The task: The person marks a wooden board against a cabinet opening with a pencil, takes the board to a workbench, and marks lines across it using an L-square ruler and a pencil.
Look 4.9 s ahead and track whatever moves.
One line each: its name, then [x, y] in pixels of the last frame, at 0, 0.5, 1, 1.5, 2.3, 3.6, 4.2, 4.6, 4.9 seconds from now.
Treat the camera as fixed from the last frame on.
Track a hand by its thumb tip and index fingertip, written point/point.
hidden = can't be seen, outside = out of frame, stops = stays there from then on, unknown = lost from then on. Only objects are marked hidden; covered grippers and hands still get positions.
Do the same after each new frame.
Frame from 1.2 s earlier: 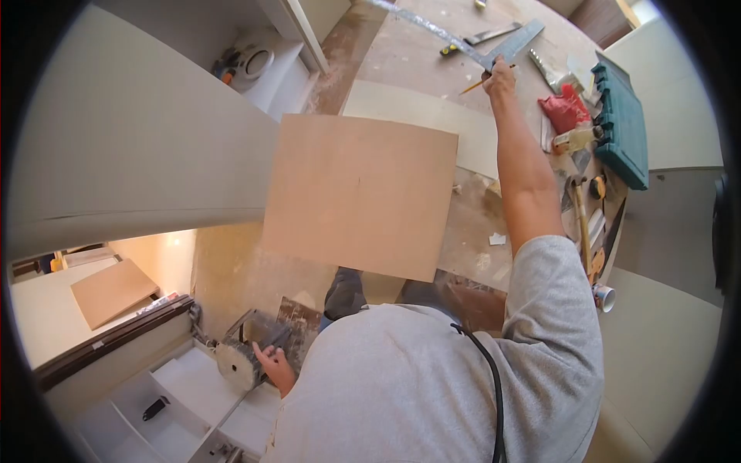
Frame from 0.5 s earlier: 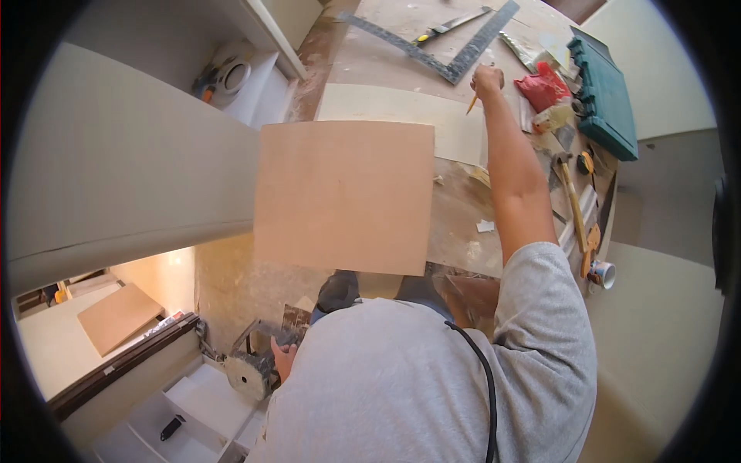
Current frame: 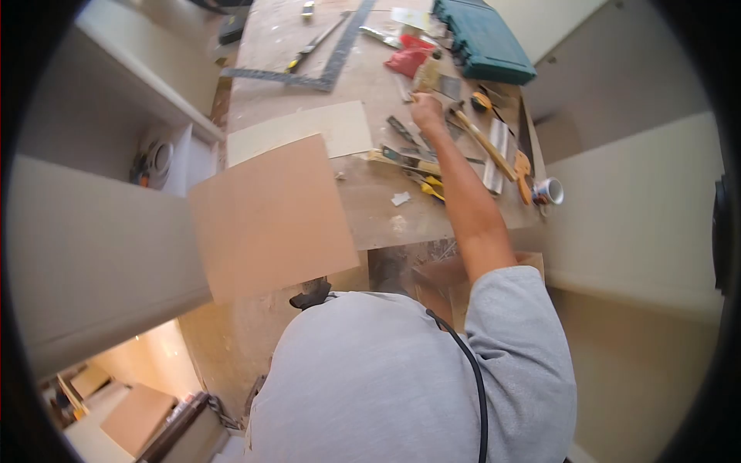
yellow pencil: [415, 97] [448, 123] [448, 123] [448, 123] [448, 123] hidden hidden hidden hidden
white mug with coffee bean print: [549, 192] [549, 192] [549, 192] [557, 192] [549, 252] [558, 238] [607, 339] outside outside
yellow and blue pliers: [430, 184] [430, 184] [430, 184] [430, 184] [430, 184] [459, 161] [448, 168] stops
scraper with dark green handle: [397, 156] [397, 156] [397, 156] [397, 156] [383, 151] [432, 107] [435, 115] stops
small pale wood strip: [403, 162] [403, 162] [403, 162] [403, 162] [410, 165] [453, 140] stops
black-handled hand tool: [401, 128] [401, 128] [401, 128] [401, 128] [401, 128] [427, 143] [420, 126] stops
left hand: [289, 346]/[271, 342] [295, 337]/[277, 330] [303, 348]/[285, 340] [306, 347]/[295, 345] [407, 178]/[412, 157] [446, 132]/[456, 126] [355, 232]/[344, 197] [276, 277]/[258, 256] [270, 288]/[252, 270]
right hand: [412, 96]/[412, 93] [474, 184]/[473, 181] [555, 206]/[556, 206] [563, 202]/[556, 209] [560, 271]/[550, 277] [568, 258]/[558, 267] [635, 386]/[612, 345] outside outside

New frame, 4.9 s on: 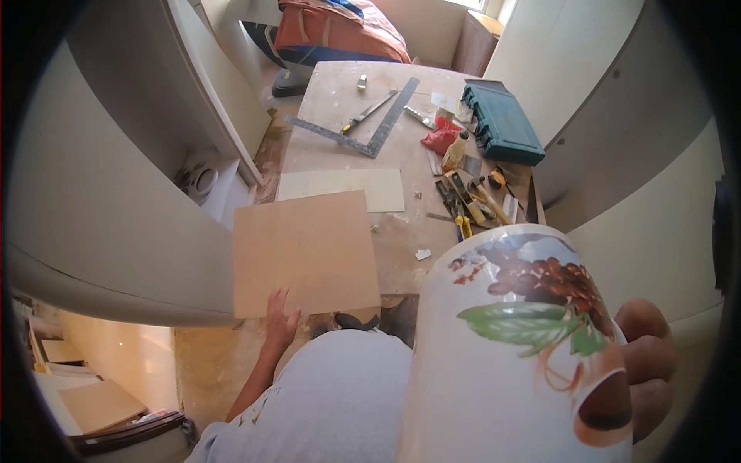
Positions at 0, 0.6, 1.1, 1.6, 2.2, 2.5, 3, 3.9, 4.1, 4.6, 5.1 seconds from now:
white mug with coffee bean print: [521, 350] [576, 366] [600, 358] [618, 374] [505, 363] [428, 297] [434, 239] [467, 414] [503, 428] [648, 435] hidden
left hand: [298, 307]/[285, 286] [296, 316]/[283, 296] [286, 328]/[277, 313] [282, 353]/[275, 349] [280, 366]/[272, 363] [279, 377]/[271, 376] [280, 374]/[271, 374] [283, 373]/[274, 372] [284, 367]/[275, 367] [286, 349]/[277, 349] [288, 342]/[279, 342]
right hand: [531, 462]/[543, 422] outside outside unknown

